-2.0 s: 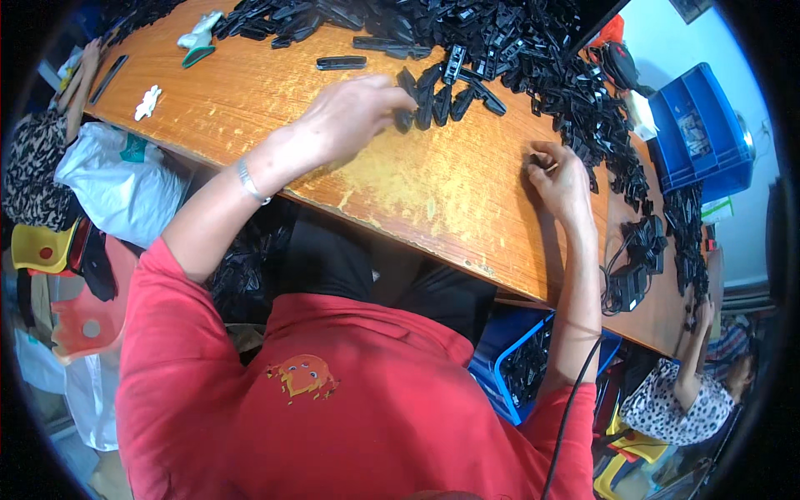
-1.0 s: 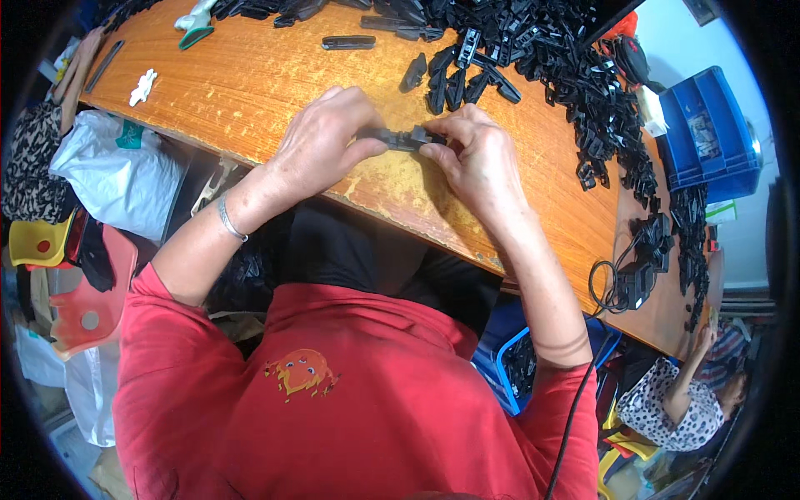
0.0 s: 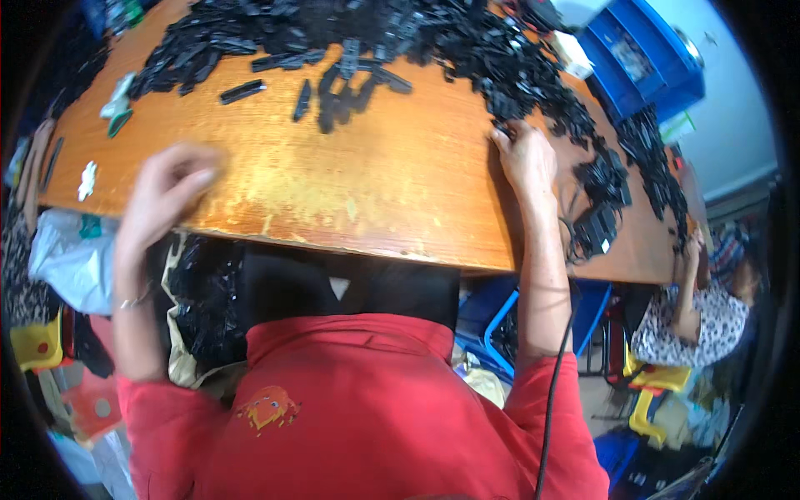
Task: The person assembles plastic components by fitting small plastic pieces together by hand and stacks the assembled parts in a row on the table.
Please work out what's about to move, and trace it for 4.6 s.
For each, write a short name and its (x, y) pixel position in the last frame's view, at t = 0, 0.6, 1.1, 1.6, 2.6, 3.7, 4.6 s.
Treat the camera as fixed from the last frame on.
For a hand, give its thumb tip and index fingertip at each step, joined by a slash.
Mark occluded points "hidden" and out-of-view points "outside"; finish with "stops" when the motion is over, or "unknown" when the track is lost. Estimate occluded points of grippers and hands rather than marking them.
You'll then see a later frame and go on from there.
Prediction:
long black plastic clip piece: (301, 100) (307, 130) (312, 156) (318, 165) hidden hidden hidden
small black plastic clip piece: (502, 127) (445, 135) (405, 151) (349, 155) hidden hidden hidden
long black plastic clip piece: (326, 115) (326, 115) (326, 115) (326, 115) (326, 115) (325, 137) hidden
small black plastic clip piece: hidden hidden hidden (459, 157) (462, 156) (350, 127) hidden
left hand: (207, 175)/(209, 165) (312, 94)/(303, 75) (305, 158)/(303, 140) (302, 173)/(296, 162) (301, 129)/(313, 108) (313, 141)/(308, 129) (246, 137)/(257, 115)
right hand: (499, 135)/(512, 128) (450, 143)/(445, 129) (415, 160)/(417, 152) (352, 172)/(352, 154) (478, 167)/(464, 148) (358, 141)/(360, 123) (507, 99)/(528, 96)

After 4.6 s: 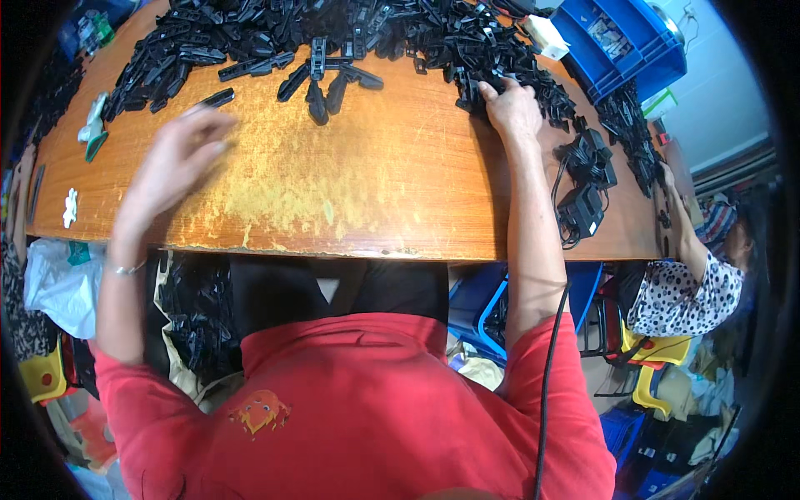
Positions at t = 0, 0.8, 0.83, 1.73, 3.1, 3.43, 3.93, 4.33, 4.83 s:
long black plastic clip piece: (318, 102) (316, 124) (320, 122) (311, 160) hidden hidden hidden hidden hidden
small black plastic clip piece: hidden (388, 131) (388, 132) (379, 162) hidden hidden hidden hidden hidden
long black plastic clip piece: (336, 91) (336, 91) (336, 91) (336, 91) (336, 91) (349, 101) (335, 133) (335, 134) (327, 133)
small black plastic clip piece: hidden hidden hidden hidden hidden hidden (410, 125) (409, 122) (381, 119)
small black plastic clip piece: hidden hidden hidden hidden (401, 138) (389, 138) (423, 158) hidden hidden
left hand: (220, 150)/(229, 126) (304, 127)/(302, 114) (307, 126)/(304, 113) (293, 155)/(306, 140) (308, 109)/(323, 91) (335, 105)/(348, 89) (326, 129)/(326, 121) (328, 128)/(326, 119) (312, 134)/(311, 119)
right hand: (481, 86)/(503, 81) (391, 140)/(396, 124) (389, 141)/(393, 124) (383, 174)/(391, 160) (410, 146)/(406, 133) (399, 144)/(397, 136) (425, 115)/(426, 111) (415, 127)/(411, 121) (372, 133)/(379, 121)

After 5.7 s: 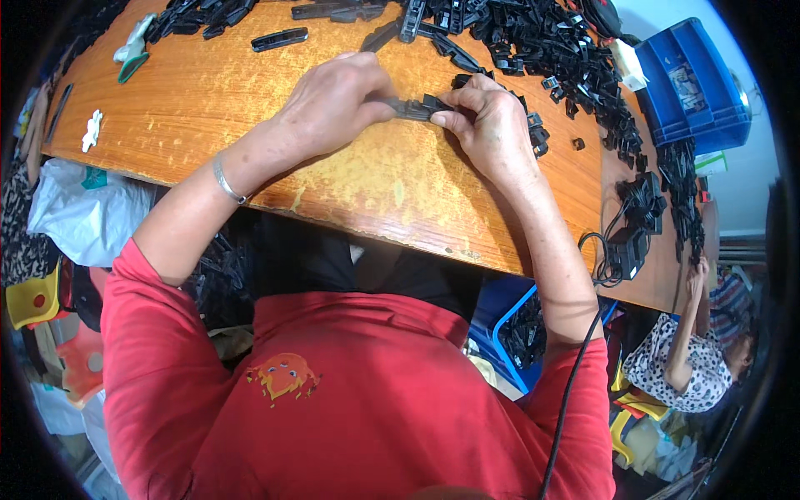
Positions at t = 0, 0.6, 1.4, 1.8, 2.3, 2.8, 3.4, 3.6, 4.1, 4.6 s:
long black plastic clip piece: (405, 109) (211, 183) hidden hidden hidden hidden hidden hidden hidden hidden
long black plastic clip piece: (380, 36) (380, 36) (396, 49) (385, 111) (378, 115) (345, 138) hidden hidden hidden hidden
small black plastic clip piece: hidden (503, 156) (467, 148) (468, 139) (413, 110) (362, 140) hidden hidden hidden hidden
long black plastic clip piece: (458, 55) (458, 55) (458, 55) (458, 55) (458, 55) (458, 55) (465, 59) (465, 62) (384, 81) (384, 113)
small black plastic clip piece: (468, 90) (468, 90) (468, 90) (468, 90) (468, 90) (468, 90) (463, 85) (467, 88) (463, 125) (420, 138)
left hand: (389, 110)/(382, 96) (201, 156)/(206, 145) (380, 43)/(372, 36) (364, 110)/(360, 93) (360, 122)/(352, 105) (323, 142)/(315, 128) (454, 51)/(467, 39) (459, 55)/(460, 46) (384, 99)/(391, 75) (355, 110)/(357, 88)
right hand: (437, 123)/(443, 104) (517, 161)/(521, 142) (479, 160)/(475, 148) (475, 156)/(478, 141) (412, 126)/(414, 106) (372, 152)/(379, 137) (469, 96)/(473, 79) (471, 98)/(477, 85) (442, 132)/(452, 122) (441, 141)/(442, 120)

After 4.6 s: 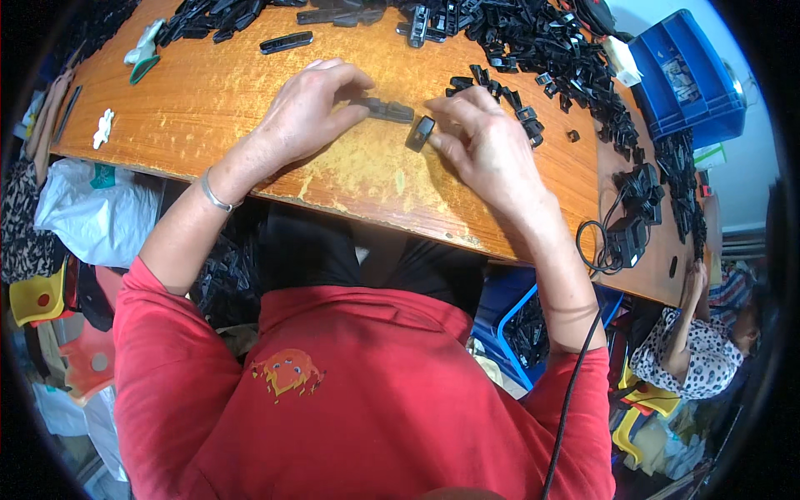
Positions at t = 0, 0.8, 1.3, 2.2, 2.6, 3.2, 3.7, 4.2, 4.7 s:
long black plastic clip piece: (386, 111) (387, 112) (260, 159) hidden hidden hidden hidden hidden hidden
small black plastic clip piece: (420, 132) (418, 109) hidden hidden hidden hidden hidden hidden hidden
long black plastic clip piece: (418, 25) (418, 25) (418, 25) (426, 15) (407, 49) (421, 115) (414, 104) (401, 98) (398, 96)
small black plastic clip piece: hidden hidden hidden (466, 93) (455, 97) (432, 114) (441, 97) (431, 104) (414, 98)
left hand: (359, 108)/(361, 88) (364, 112)/(358, 101) (236, 158)/(238, 143) (420, 29)/(422, 6) (409, 70)/(414, 45) (403, 118)/(404, 113) (406, 98)/(401, 96) (382, 98)/(378, 84) (387, 101)/(382, 88)
right hand: (440, 135)/(441, 115) (423, 117)/(427, 102) (442, 120)/(447, 111) (479, 96)/(475, 93) (467, 95)/(463, 90) (429, 110)/(423, 99) (441, 108)/(444, 91) (430, 115)/(436, 96) (408, 109)/(414, 97)

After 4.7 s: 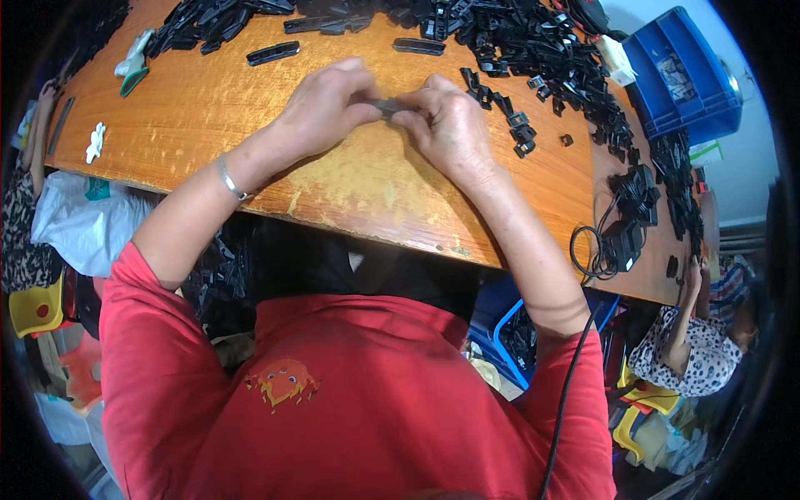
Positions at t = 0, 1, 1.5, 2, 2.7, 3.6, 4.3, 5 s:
long black plastic clip piece: (418, 46) (427, 53) (417, 98) (409, 98) (220, 197) hidden hidden hidden
small black plastic clip piece: hidden (461, 106) (460, 132) (440, 95) hidden hidden hidden hidden
long black plastic clip piece: (272, 52) (272, 52) (272, 52) (272, 52) (272, 52) (301, 78) (330, 124) (324, 123)
small black plastic clip piece: hidden hidden hidden hidden hidden (422, 96) (421, 126) (364, 112)
left hand: (375, 111)/(369, 98) (417, 51)/(405, 42) (400, 106)/(389, 90) (392, 101)/(385, 89) (198, 188)/(201, 177) (302, 89)/(287, 81) (322, 124)/(330, 105) (320, 132)/(314, 110)
right hand: (397, 119)/(402, 106) (460, 109)/(465, 101) (459, 143)/(468, 130) (440, 109)/(440, 92) (451, 109)/(459, 99) (435, 101)/(437, 98) (420, 138)/(423, 125) (364, 127)/(368, 106)

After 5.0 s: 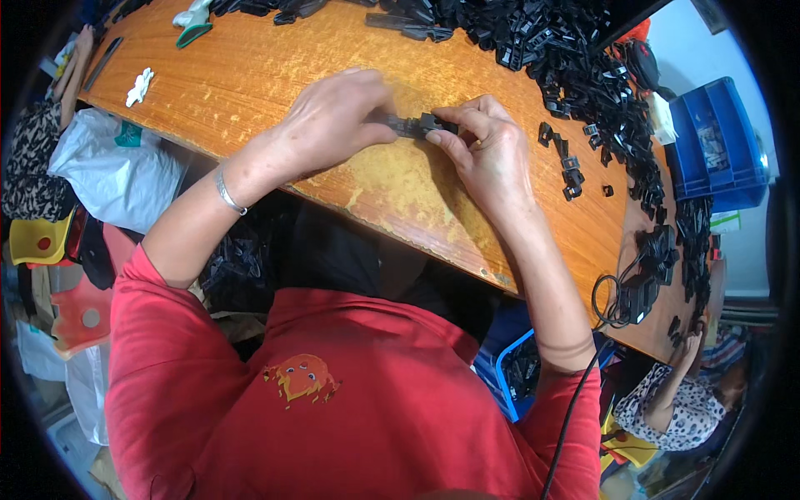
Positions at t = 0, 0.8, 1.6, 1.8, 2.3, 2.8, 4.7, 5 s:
long black plastic clip piece: (400, 126) (283, 162) hidden hidden hidden hidden hidden hidden
long black plastic clip piece: hidden hidden (431, 34) (433, 50) (427, 115) (428, 122) hidden hidden
small black plastic clip piece: hidden hidden (507, 125) (509, 134) (473, 131) (470, 117) hidden hidden
long black plastic clip piece: hidden hidden hidden (392, 18) (392, 18) (392, 18) (400, 25) (393, 54)
small black plastic clip piece: hidden hidden (520, 104) (520, 104) (520, 104) (520, 104) (490, 107) (494, 108)
left hand: (389, 133)/(388, 109) (255, 168)/(249, 156) (421, 45)/(424, 25) (423, 58)/(427, 38) (409, 123)/(417, 103) (410, 125)/(408, 109) (393, 33)/(395, 19) (384, 60)/(381, 51)
right hand: (433, 138)/(440, 119) (492, 141)/(499, 134) (507, 133)/(515, 119) (510, 145)/(520, 132) (473, 143)/(477, 126) (466, 129)/(475, 114) (490, 116)/(490, 109) (493, 121)/(496, 117)

